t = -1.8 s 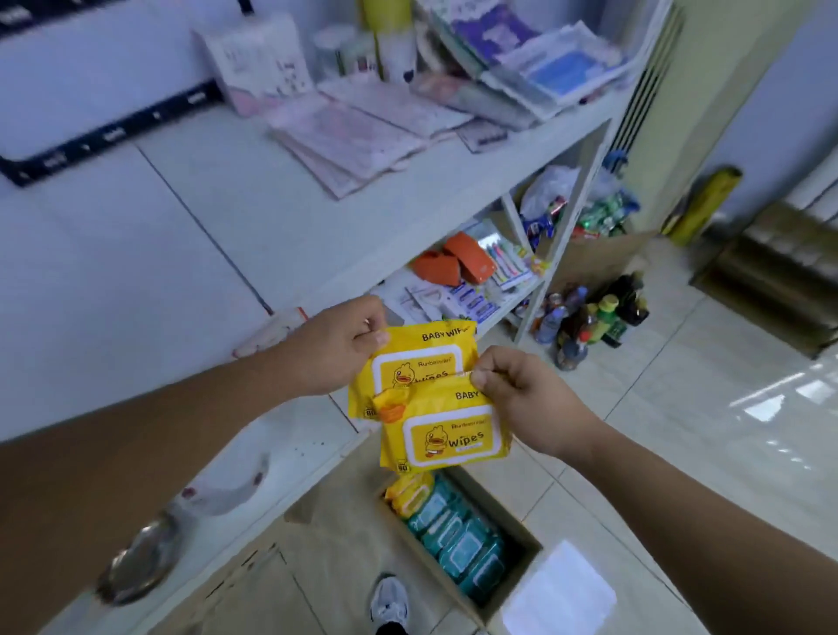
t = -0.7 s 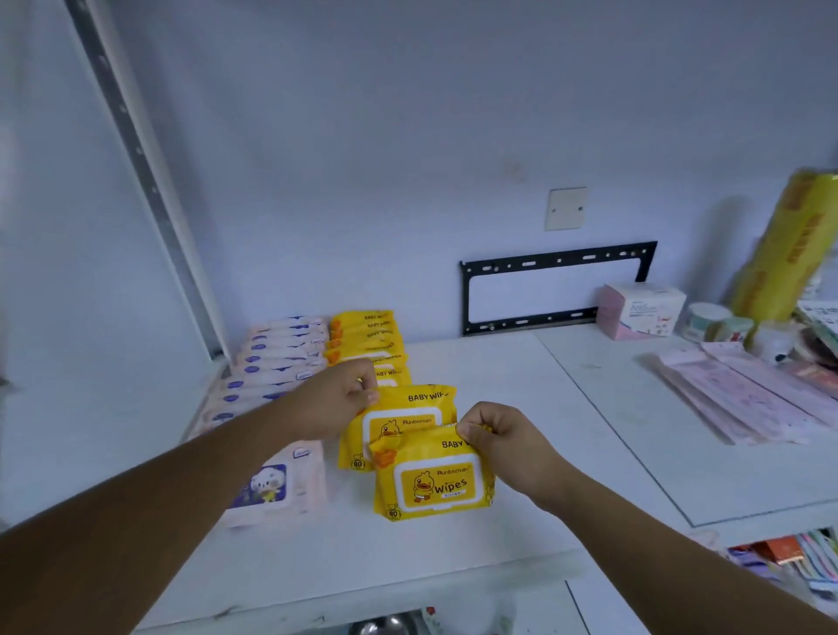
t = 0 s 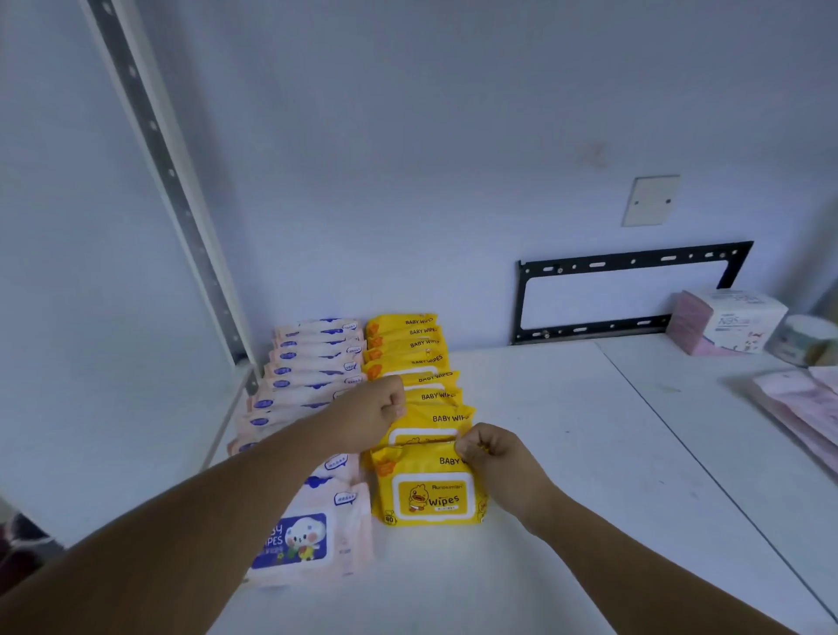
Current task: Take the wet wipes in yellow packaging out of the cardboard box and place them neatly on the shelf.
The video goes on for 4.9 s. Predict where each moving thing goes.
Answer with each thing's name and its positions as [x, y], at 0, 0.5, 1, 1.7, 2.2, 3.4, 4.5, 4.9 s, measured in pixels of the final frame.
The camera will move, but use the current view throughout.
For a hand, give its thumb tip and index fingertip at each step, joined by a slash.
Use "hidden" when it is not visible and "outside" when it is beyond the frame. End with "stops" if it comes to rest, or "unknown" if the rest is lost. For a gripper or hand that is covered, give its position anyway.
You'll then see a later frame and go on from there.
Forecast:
yellow baby wipes pack: [427, 484] [417, 468] [425, 456] stops
left hand: [403, 407]/[398, 413] [397, 408]/[388, 410] [405, 414]/[405, 410] outside outside outside outside outside
right hand: [459, 441]/[459, 457] [449, 427]/[443, 439] [482, 425]/[493, 447] outside outside outside outside outside

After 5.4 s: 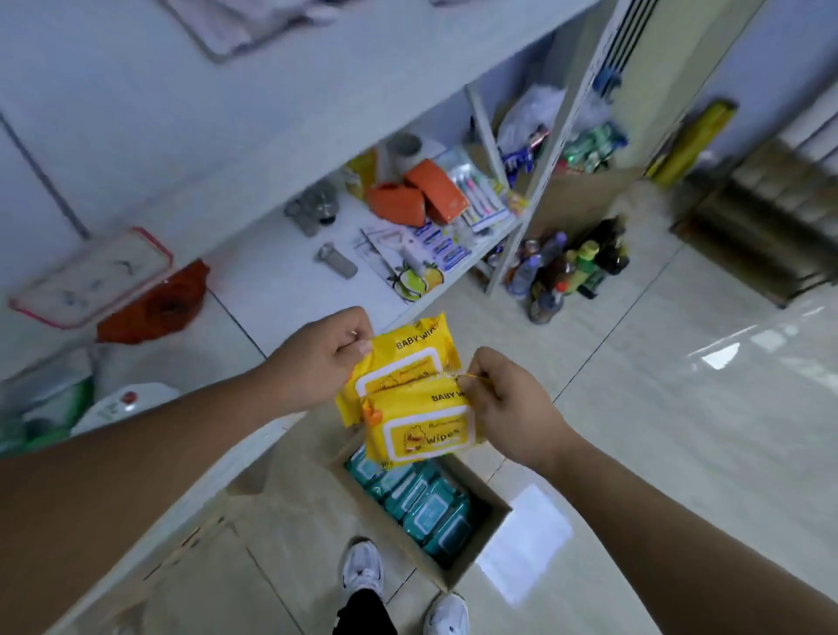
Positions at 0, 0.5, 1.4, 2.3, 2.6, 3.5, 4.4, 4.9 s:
yellow baby wipes pack: [399, 361] [81, 189] hidden hidden hidden outside hidden hidden
yellow baby wipes pack: [419, 420] [161, 367] hidden hidden hidden hidden hidden hidden
left hand: [367, 346]/[360, 351] outside unknown
right hand: [464, 379]/[479, 391] [388, 164]/[460, 215] unknown

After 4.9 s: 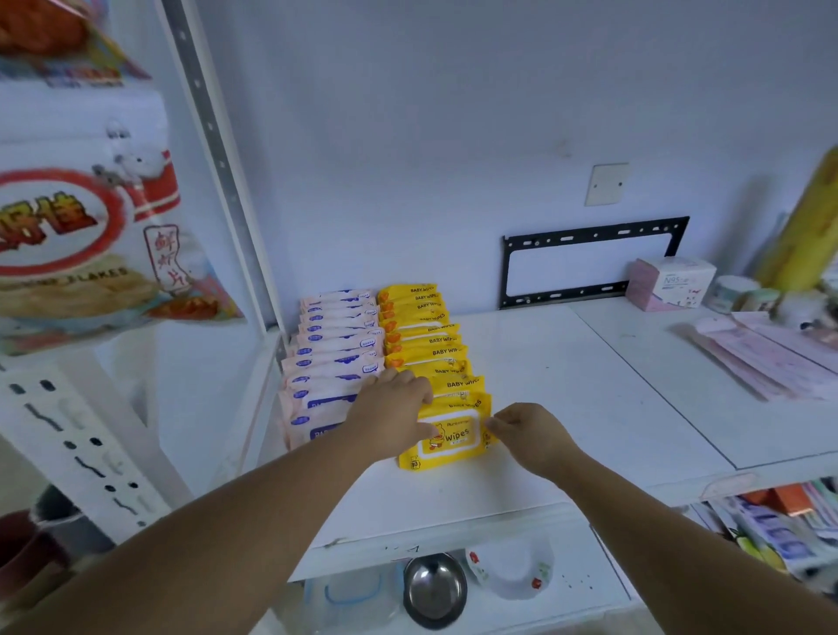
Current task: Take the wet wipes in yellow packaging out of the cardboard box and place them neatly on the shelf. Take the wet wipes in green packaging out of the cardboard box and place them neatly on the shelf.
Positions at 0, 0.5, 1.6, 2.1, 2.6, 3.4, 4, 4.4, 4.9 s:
left hand: [442, 426]/[431, 397] [583, 479]/[577, 471] outside outside outside outside outside outside outside
right hand: [489, 418]/[504, 441] [609, 472]/[614, 484] outside outside outside outside outside outside outside

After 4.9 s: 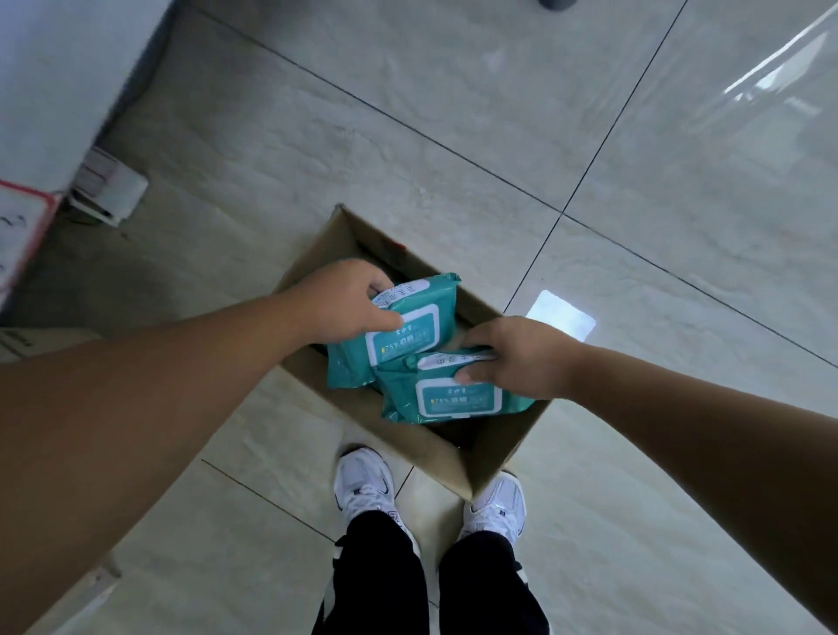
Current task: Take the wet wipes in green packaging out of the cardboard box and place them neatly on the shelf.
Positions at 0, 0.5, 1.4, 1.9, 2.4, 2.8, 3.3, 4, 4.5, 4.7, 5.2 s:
green wet wipes pack: [453, 388] [822, 194] hidden hidden hidden hidden hidden hidden hidden hidden hidden

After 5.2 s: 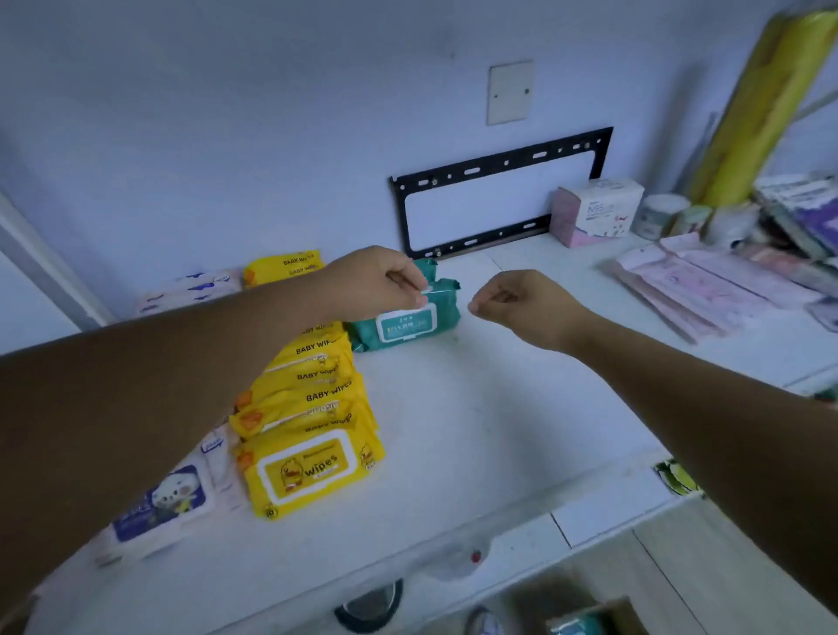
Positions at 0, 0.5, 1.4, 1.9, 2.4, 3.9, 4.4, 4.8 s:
left hand: [426, 304]/[426, 290] [593, 494]/[589, 469] outside outside outside outside outside outside
right hand: [471, 303]/[477, 308] [637, 501]/[642, 506] outside outside outside outside outside outside

